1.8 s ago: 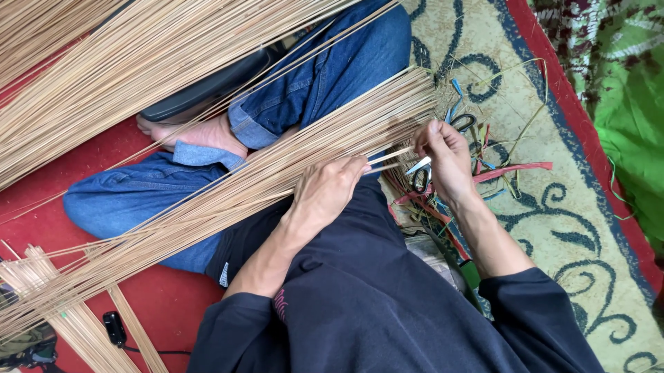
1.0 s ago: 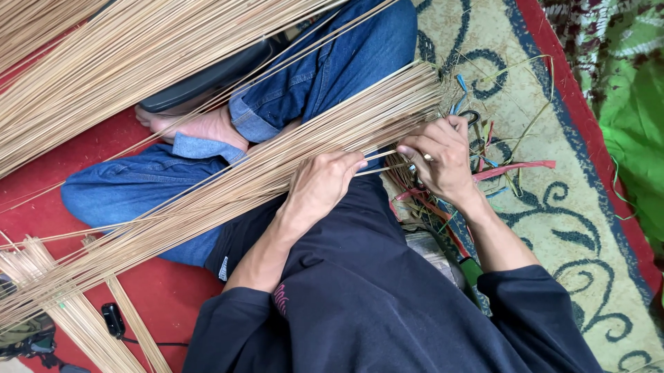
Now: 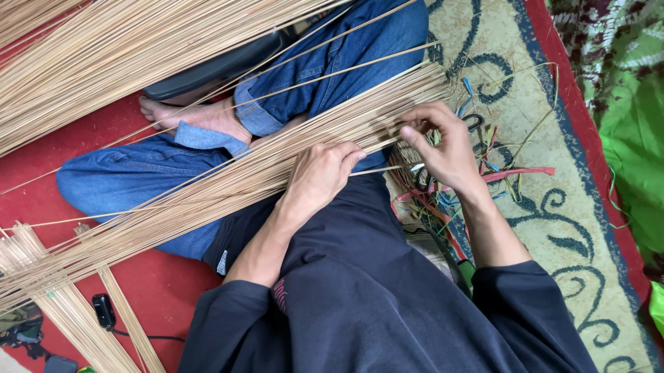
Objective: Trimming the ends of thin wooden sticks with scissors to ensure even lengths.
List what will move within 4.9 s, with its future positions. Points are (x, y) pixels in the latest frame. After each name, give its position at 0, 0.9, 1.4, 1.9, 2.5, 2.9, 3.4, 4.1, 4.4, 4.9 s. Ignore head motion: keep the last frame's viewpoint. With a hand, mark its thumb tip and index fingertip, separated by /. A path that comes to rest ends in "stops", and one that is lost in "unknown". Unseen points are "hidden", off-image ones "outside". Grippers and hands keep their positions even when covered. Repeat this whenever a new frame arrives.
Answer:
thin wooden stick: (239, 192) (235, 195) (233, 194) (224, 173) (209, 163) (185, 162) (182, 175) (187, 188) (190, 188) hidden
left hand: (359, 155)/(362, 154) (355, 154)/(359, 162) (353, 154)/(359, 158) (285, 153)/(291, 151) (166, 187)/(172, 183) (130, 194)/(137, 188) (127, 204)/(134, 197) (154, 218)/(150, 212) (159, 219)/(155, 212) (169, 169)/(164, 162)
right hand: (402, 129)/(403, 120) (404, 123)/(405, 139) (384, 146)/(382, 136) (414, 114)/(418, 111) (419, 75)/(423, 72) (407, 63)/(416, 59) (371, 91)/(389, 79) (380, 111)/(380, 97) (383, 113)/(382, 100) (331, 98)/(331, 87)

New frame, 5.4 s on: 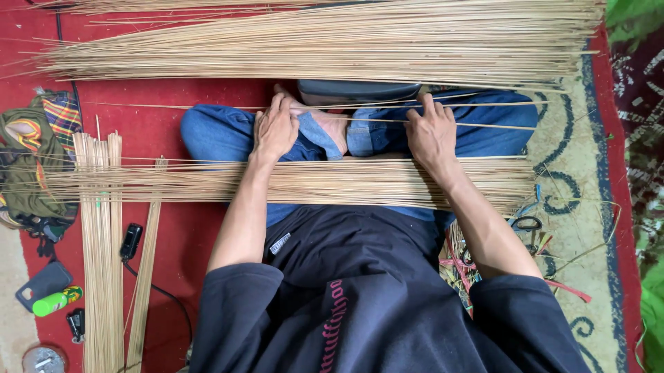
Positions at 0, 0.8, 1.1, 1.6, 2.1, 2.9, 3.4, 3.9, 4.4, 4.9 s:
few loose thin wooden sticks: (353, 110) (355, 105) (353, 104) (355, 64) hidden hidden hidden hidden hidden hidden
thin wooden stick: hidden hidden hidden hidden hidden (341, 80) (330, 106) (326, 131) (331, 152) (337, 163)
left hand: (294, 118)/(292, 102) (299, 113)/(302, 99) (300, 106)/(297, 100) (286, 53)/(284, 48) (286, 67)/(287, 45) (303, 85)/(286, 69) (287, 106)/(285, 105) (244, 134)/(242, 132) (326, 159)/(322, 152) (367, 160)/(365, 157)
right hand: (407, 125)/(411, 118) (397, 114)/(409, 116) (404, 116)/(416, 117) (409, 65)/(421, 57) (404, 67)/(418, 52) (406, 79)/(418, 78) (420, 113)/(421, 111) (455, 145)/(452, 145) (447, 166)/(447, 166) (444, 171)/(446, 171)

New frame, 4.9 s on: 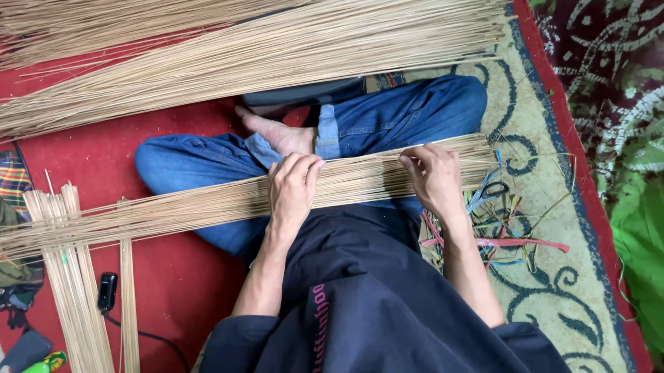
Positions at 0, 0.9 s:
left hand: (323, 162)/(321, 159) (334, 169)/(335, 165)
right hand: (399, 158)/(402, 157) (431, 162)/(433, 160)

